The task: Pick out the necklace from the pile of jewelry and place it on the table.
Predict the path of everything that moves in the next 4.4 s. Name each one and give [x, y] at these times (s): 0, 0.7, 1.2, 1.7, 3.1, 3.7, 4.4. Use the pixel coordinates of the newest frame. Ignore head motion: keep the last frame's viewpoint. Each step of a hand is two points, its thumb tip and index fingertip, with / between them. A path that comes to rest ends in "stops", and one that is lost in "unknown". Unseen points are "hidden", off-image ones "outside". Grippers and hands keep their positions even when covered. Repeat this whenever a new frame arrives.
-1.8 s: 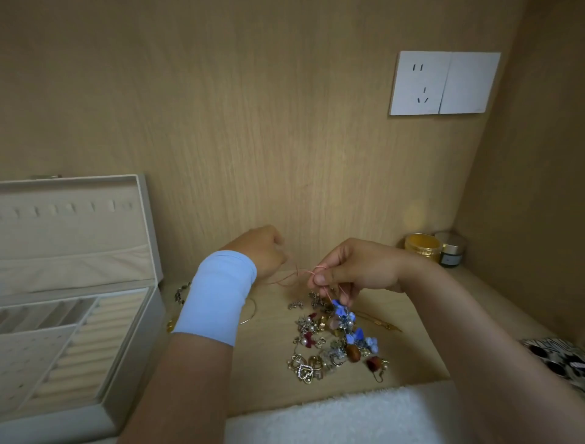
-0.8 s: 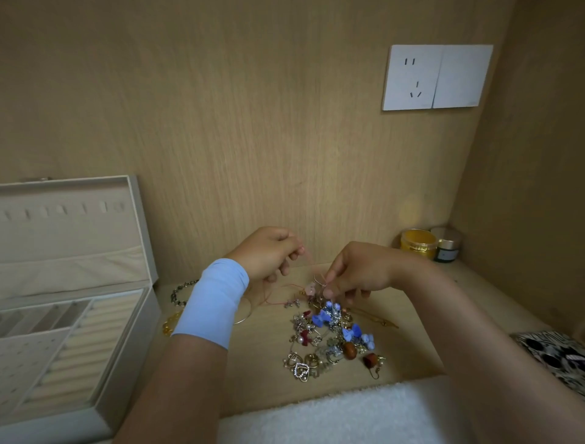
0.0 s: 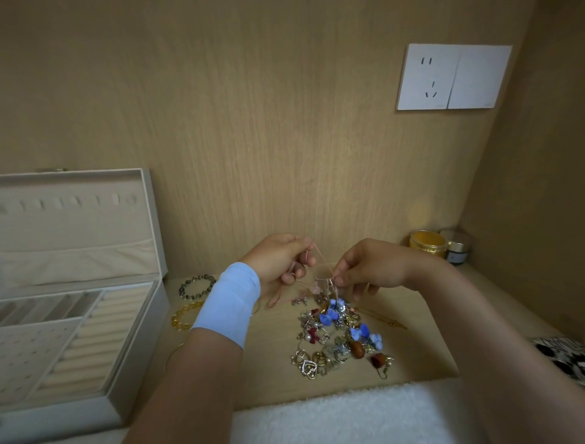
gold chain necklace: [381, 318] [381, 318] [381, 318] [379, 317] [369, 293] [351, 250] [324, 251]
pink cord necklace: [297, 275] [298, 276] [293, 276] [276, 291] [279, 295] stops
blue flower earring: [331, 311] [326, 313] [325, 309] [339, 308] [329, 326] stops
left hand: [308, 242]/[311, 253] [308, 227]/[313, 237] [284, 245]/[287, 258] [288, 248]/[286, 258] [361, 284]/[368, 273] [337, 243]/[337, 254] [327, 217]/[335, 227]
right hand: [335, 281]/[334, 286] [323, 277]/[328, 284] [317, 284]/[327, 289] [319, 266]/[333, 287] [363, 269]/[365, 279] [358, 212]/[360, 216] [354, 265]/[342, 265]

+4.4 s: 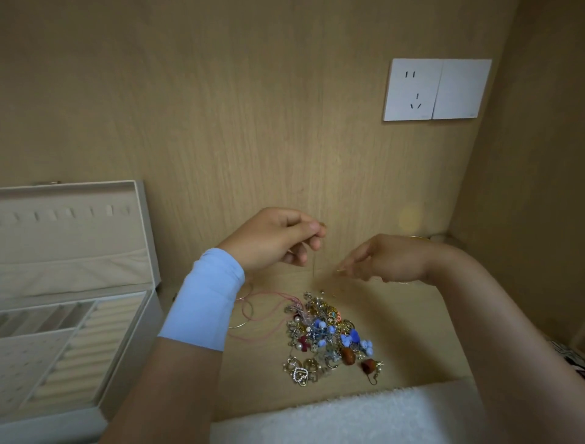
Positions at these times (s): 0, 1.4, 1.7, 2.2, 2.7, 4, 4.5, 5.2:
gold chain necklace: [314, 259] [428, 284] [434, 287] [439, 288] [444, 289] [407, 323] stops
left hand: [316, 225]/[324, 236] [362, 277]/[363, 278] [366, 271]/[363, 268] [368, 268]/[364, 260] [366, 277]/[355, 265] [308, 275]/[316, 272] [299, 290]/[309, 283] [334, 310]/[338, 300]
right hand: [344, 272]/[332, 272] [439, 295]/[434, 294] [440, 279]/[431, 282] [457, 284]/[442, 287] [447, 293]/[443, 297] [363, 280]/[346, 271] [353, 302]/[338, 306] [342, 315]/[337, 320]

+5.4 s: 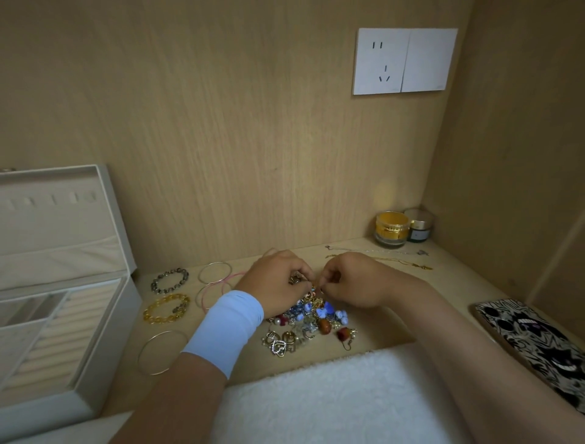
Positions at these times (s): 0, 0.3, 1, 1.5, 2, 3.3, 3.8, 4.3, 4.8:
plain silver ring: hidden [318, 261] [231, 335] [224, 357] stops
textured pale gold ring: hidden hidden hidden hidden hidden hidden [328, 294] [320, 265] [255, 315]
left hand: [312, 281]/[316, 279] [322, 268]/[318, 264] [233, 335]/[230, 333] [227, 322]/[230, 329] [289, 296]/[290, 287] [290, 297]/[295, 281] [304, 284]/[312, 282] [315, 262]/[313, 253] [248, 327]/[244, 319]
right hand: [323, 287]/[320, 292] [321, 264]/[320, 264] [259, 300]/[253, 302] [271, 279]/[263, 279] [297, 286]/[289, 281] [306, 292]/[305, 289] [335, 301]/[326, 294] [319, 259]/[316, 261] [253, 304]/[251, 310]

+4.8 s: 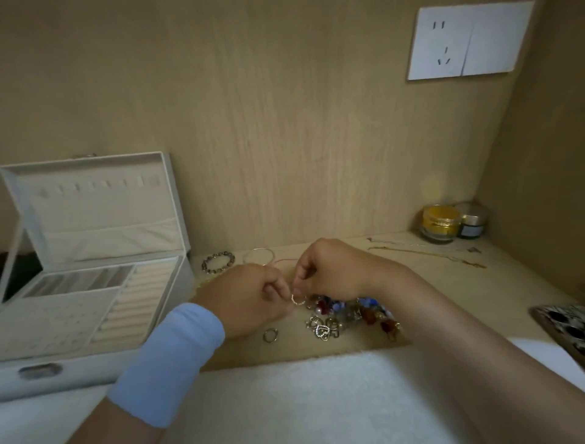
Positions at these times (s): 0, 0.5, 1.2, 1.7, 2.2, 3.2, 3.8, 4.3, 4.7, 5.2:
plain silver ring: [271, 335] [259, 321] [256, 322] hidden hidden hidden hidden [257, 325] [252, 319] [248, 324]
textured pale gold ring: [299, 298] [270, 338] [250, 349] stops
chunky yellow gold ring: hidden hidden hidden hidden hidden hidden [343, 243] [277, 316] [270, 320] [267, 322]
left hand: [293, 309]/[289, 302] [259, 321]/[263, 316] [261, 327]/[263, 320] [356, 275]/[360, 272] [363, 274]/[363, 271] [350, 266]/[353, 273] [345, 243]/[341, 239] [263, 309]/[267, 308] [256, 320]/[248, 324] [259, 343]/[256, 325]
right hand: [298, 288]/[296, 294] [264, 331]/[263, 330] [346, 258]/[339, 259] [364, 289]/[360, 283] [369, 269]/[375, 272] [358, 293]/[359, 286] [343, 244]/[341, 241] [277, 306]/[276, 307] [269, 315]/[270, 311] [272, 303]/[268, 311]

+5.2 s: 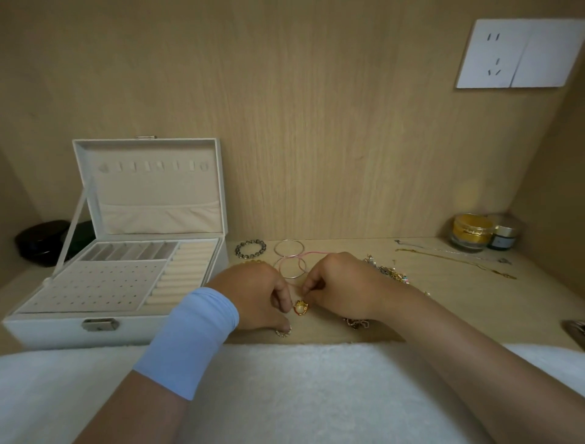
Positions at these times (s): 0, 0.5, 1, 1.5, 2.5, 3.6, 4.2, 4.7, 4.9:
studded silver ring: hidden hidden hidden [378, 284] [383, 238] [303, 327] stops
left hand: [293, 325]/[290, 309] [292, 321]/[290, 294] [312, 283]/[315, 277] [374, 277]/[380, 276] [384, 242]/[379, 238] [299, 305]/[304, 300] [362, 252]/[376, 253] [366, 263]/[372, 257] [365, 261]/[369, 258]
right hand: [307, 289]/[302, 296] [295, 309]/[296, 297] [358, 245]/[356, 244] [387, 287]/[378, 280] [388, 240]/[384, 236] [311, 302]/[312, 304] [402, 286]/[398, 273] [376, 265]/[375, 256] [365, 264]/[364, 259]

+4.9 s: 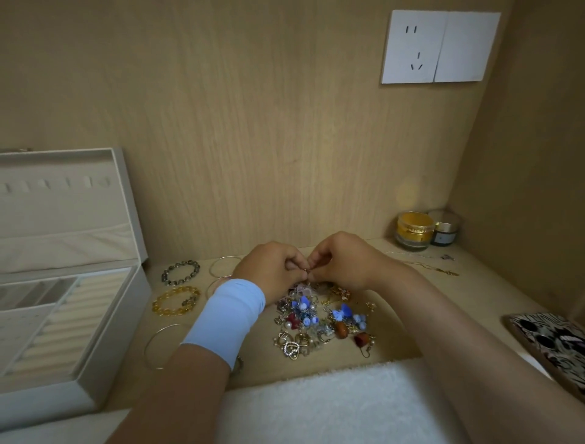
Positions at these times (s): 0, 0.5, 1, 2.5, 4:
thin gold ring: [307, 274] [306, 261] [305, 263] [294, 245] [288, 242]
left hand: [306, 274]/[310, 271] [303, 259]/[310, 257] [296, 255]/[304, 256] [297, 248]/[297, 241] [290, 230]/[286, 228]
right hand: [307, 278]/[305, 272] [316, 268]/[311, 261] [312, 259]/[311, 261] [308, 251]/[303, 250] [297, 244]/[298, 252]

